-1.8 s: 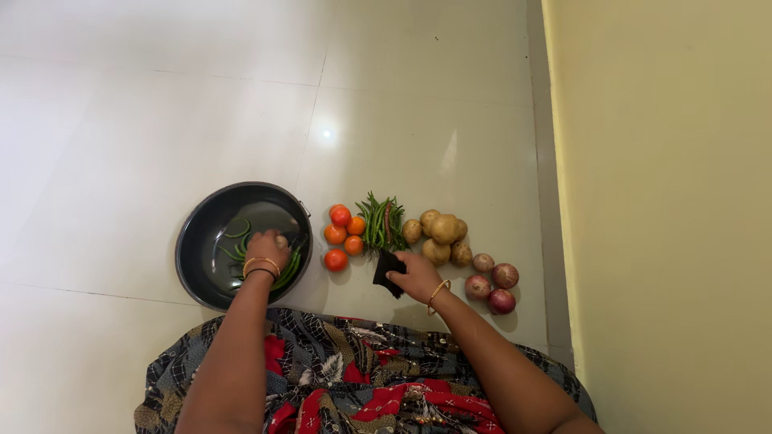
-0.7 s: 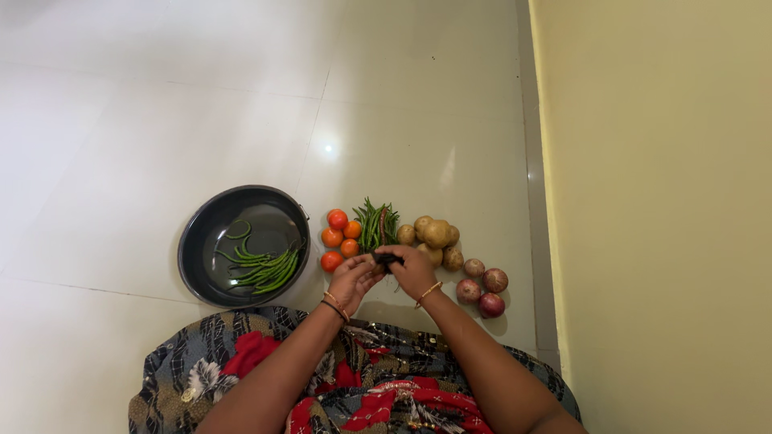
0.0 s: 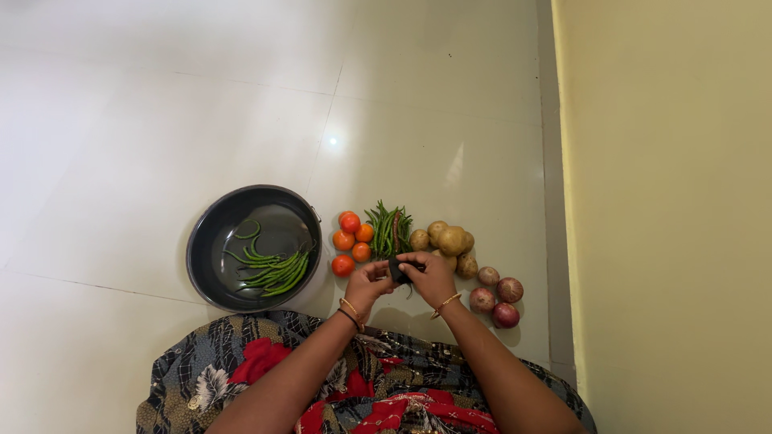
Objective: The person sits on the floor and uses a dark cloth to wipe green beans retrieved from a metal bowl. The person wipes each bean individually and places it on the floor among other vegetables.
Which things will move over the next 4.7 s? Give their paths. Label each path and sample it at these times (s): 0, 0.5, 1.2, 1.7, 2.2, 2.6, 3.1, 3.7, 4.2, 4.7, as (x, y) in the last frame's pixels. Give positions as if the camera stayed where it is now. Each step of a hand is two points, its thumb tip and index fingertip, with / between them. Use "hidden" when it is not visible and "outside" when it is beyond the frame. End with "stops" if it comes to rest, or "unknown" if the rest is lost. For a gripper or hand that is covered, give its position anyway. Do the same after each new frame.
left hand: (395, 279)/(392, 265) (380, 267)/(378, 256) (381, 268)/(379, 252) (388, 273)/(385, 259) (377, 263)/(372, 255) (382, 273)/(382, 258) (381, 272)/(387, 257) (380, 266)/(379, 251) stops

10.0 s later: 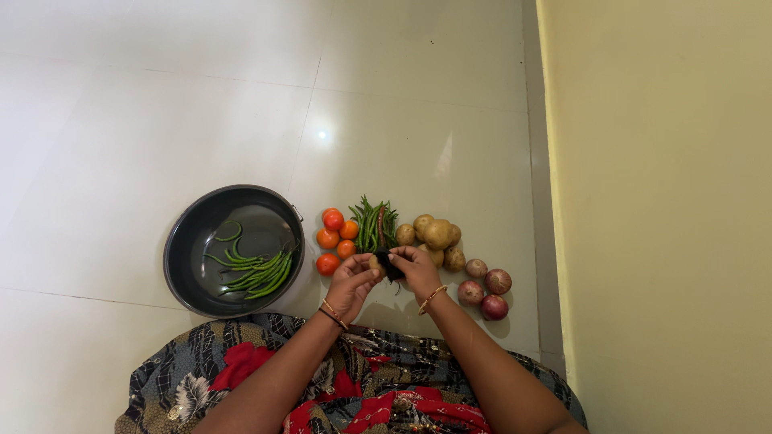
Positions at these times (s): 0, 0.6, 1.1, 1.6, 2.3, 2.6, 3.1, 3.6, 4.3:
left hand: (373, 270)/(370, 256) (374, 270)/(372, 256) (367, 266)/(366, 256) (372, 263)/(379, 258) (379, 270)/(376, 258) (369, 260)/(369, 253) (375, 268)/(377, 257) (364, 256)/(367, 249) (372, 260)/(372, 253)

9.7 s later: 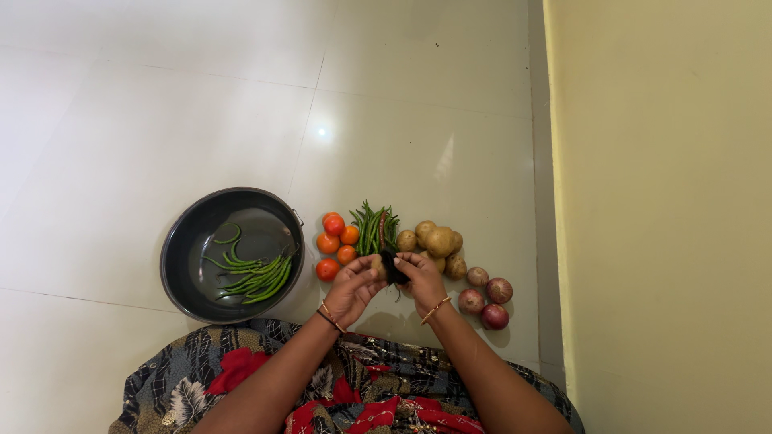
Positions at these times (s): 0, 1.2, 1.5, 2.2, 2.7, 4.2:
right hand: (398, 259)/(393, 259) (394, 263)/(393, 264) (386, 270)/(388, 267) (397, 260)/(394, 261) (389, 267)/(389, 263) (399, 258)/(395, 259)

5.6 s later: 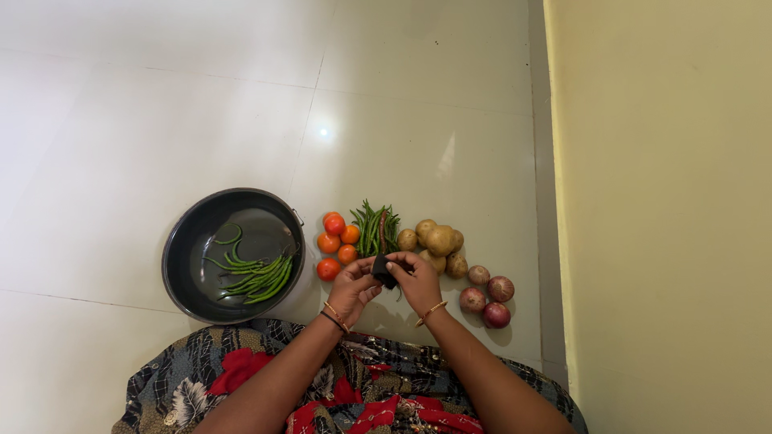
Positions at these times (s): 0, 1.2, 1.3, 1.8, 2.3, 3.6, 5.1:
dark cloth: (384, 271) (418, 282) (423, 281) (435, 286) (440, 288) (426, 302) (414, 266)
small potato: (370, 270) (404, 279) (410, 280) (423, 280) (427, 284) (413, 298) (401, 264)
left hand: (376, 274)/(375, 260) (242, 318)/(244, 299) (184, 364)/(184, 348) outside outside/(162, 433) (167, 362)/(168, 354) (400, 265)/(400, 255)
right hand: (390, 264)/(388, 260) (407, 277)/(406, 273) (412, 279)/(412, 274) (427, 274)/(431, 271) (430, 277)/(434, 276) (417, 298)/(418, 291) (418, 263)/(418, 254)

